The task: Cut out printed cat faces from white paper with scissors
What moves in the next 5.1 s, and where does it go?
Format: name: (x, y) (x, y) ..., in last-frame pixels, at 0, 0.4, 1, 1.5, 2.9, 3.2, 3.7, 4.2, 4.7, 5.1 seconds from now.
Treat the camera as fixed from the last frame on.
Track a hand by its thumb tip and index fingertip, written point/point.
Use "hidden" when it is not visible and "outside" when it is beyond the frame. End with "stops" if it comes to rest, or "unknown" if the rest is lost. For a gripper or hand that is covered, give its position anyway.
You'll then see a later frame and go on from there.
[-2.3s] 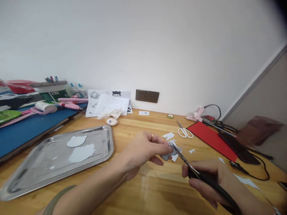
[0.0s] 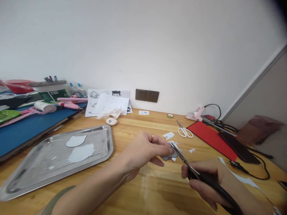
black-handled scissors: (196, 174) (197, 174) (197, 172) (196, 172) (197, 174) (197, 174) (196, 172) (197, 161) (199, 161) (201, 163)
small gray paper bow cutout: (170, 153) (170, 154) (173, 150) (173, 150) (172, 151) (172, 151) (172, 150) (179, 163) (183, 160) (183, 158)
left hand: (175, 151)/(174, 153) (175, 151)/(173, 152) (176, 150)/(173, 151) (177, 149)/(174, 150) (174, 153)/(175, 152) (176, 152)/(174, 152) (174, 151)/(173, 148) (186, 168)/(178, 161) (185, 167)/(179, 155) (187, 164)/(185, 164)
right hand: (183, 185)/(184, 185) (183, 185)/(188, 189) (183, 178)/(190, 185) (182, 177)/(186, 184) (181, 181)/(187, 187) (182, 181)/(188, 187) (182, 177)/(188, 185) (183, 165)/(180, 153) (184, 163)/(181, 151) (183, 162)/(183, 151)

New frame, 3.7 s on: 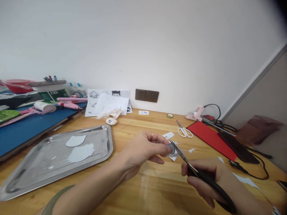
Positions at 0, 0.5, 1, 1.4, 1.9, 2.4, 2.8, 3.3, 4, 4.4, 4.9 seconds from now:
black-handled scissors: (196, 171) (197, 161) (198, 161) (201, 163) (196, 168) (194, 177) (193, 176) (191, 175) stops
small gray paper bow cutout: (171, 149) (178, 162) (183, 160) (183, 158) (180, 152) (177, 151) (176, 152) (176, 152) (176, 152) stops
left hand: (174, 151)/(172, 148) (186, 168)/(177, 161) (184, 166)/(178, 155) (186, 163)/(184, 164) (182, 153)/(181, 156) (180, 152)/(176, 156) (179, 152)/(177, 156) (181, 152)/(176, 157) (180, 154)/(177, 159) (183, 155)/(182, 161) (184, 156)/(179, 162)
right hand: (182, 177)/(187, 184) (182, 164)/(179, 152) (183, 163)/(181, 151) (183, 162)/(182, 151) (181, 172)/(181, 166) (182, 187)/(177, 177) (180, 188)/(175, 176) (180, 184)/(174, 175) (181, 184)/(175, 176) (183, 183)/(176, 174) (186, 184)/(177, 180)

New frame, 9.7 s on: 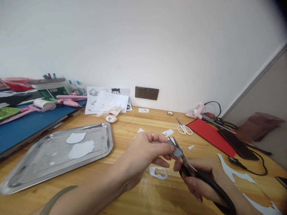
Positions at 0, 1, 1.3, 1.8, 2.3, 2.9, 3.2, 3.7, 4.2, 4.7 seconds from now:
black-handled scissors: (190, 170) (200, 157) (207, 160) (206, 155) (190, 156) (190, 158) (190, 156) (175, 165) (178, 163) (156, 145)
small gray paper bow cutout: (175, 149) (180, 156) (183, 158) (155, 159) (129, 150) (105, 142) (95, 139) stops
metal tray: (65, 153) (65, 153) (65, 153) (65, 153) (65, 153) (65, 153) (62, 153) (93, 151) (107, 154) (104, 146)
white paper scrap with bow-shaped hole: (158, 173) (158, 173) (158, 173) (158, 173) (158, 173) (158, 173) (158, 173) (158, 173) (172, 158) hidden
left hand: (178, 147)/(177, 155) (178, 151)/(185, 158) (179, 154)/(182, 158) (152, 158)/(152, 159) (61, 135)/(59, 140) (68, 138)/(68, 139) (106, 159)/(112, 151) (126, 162)/(133, 158) (138, 174)/(147, 171) (130, 166)/(140, 160)
right hand: (183, 177)/(180, 177) (183, 159)/(180, 146) (188, 161)/(186, 148) (189, 157)/(186, 148) (178, 158)/(176, 151) (178, 157)/(176, 151) (179, 156)/(176, 151) (166, 166)/(164, 159) (179, 164)/(174, 158) (154, 146)/(148, 133)

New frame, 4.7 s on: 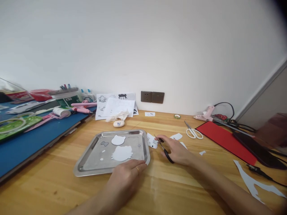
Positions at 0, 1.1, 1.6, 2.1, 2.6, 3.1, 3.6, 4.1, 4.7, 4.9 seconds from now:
black-handled scissors: (165, 150) (201, 154) (192, 172) (194, 166) (192, 166) (192, 166) (193, 165) (191, 170) (186, 172) (191, 169)
white paper with printed cat eyes and whiskers: (152, 141) (172, 164) (169, 166) (181, 179) (175, 170) (173, 166) (174, 167) (174, 173) (167, 171) (170, 161)
left hand: (139, 172)/(149, 166) (177, 173)/(174, 170) (180, 173)/(178, 165) (184, 185)/(186, 182) (177, 173)/(178, 172) (174, 172)/(173, 165) (174, 168)/(171, 162) (173, 168)/(168, 164) (172, 162)/(168, 160) (177, 167)/(174, 157)
right hand: (162, 152)/(155, 138) (189, 150)/(188, 144) (179, 174)/(181, 161) (184, 164)/(184, 157) (180, 168)/(181, 158) (181, 166)/(183, 157) (182, 164)/(183, 156) (179, 172)/(181, 168) (175, 179)/(178, 172) (177, 170)/(181, 165)

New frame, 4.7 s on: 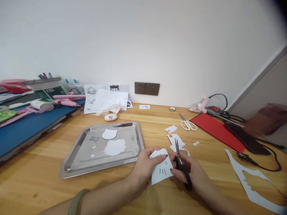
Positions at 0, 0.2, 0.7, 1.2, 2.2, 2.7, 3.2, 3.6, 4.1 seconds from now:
black-handled scissors: (181, 164) (186, 161) (186, 162) (182, 163) (181, 174) (181, 173) (182, 174) stops
white paper with printed cat eyes and whiskers: (161, 165) (165, 155) (164, 157) (161, 158) (160, 162) (159, 164) (160, 164) (159, 165) (157, 164)
left hand: (167, 155)/(163, 153) (171, 160)/(169, 150) (172, 167)/(172, 158) (167, 155)/(170, 152) (167, 157)/(167, 152) (168, 158)/(167, 157) (169, 159)/(167, 158) stops
right hand: (170, 171)/(172, 164) (171, 163)/(175, 157) (172, 162)/(175, 155) (175, 163)/(176, 175) (171, 178)/(176, 187) (173, 177)/(175, 187) (176, 179)/(179, 188) (176, 181)/(175, 186) (176, 183)/(178, 188)

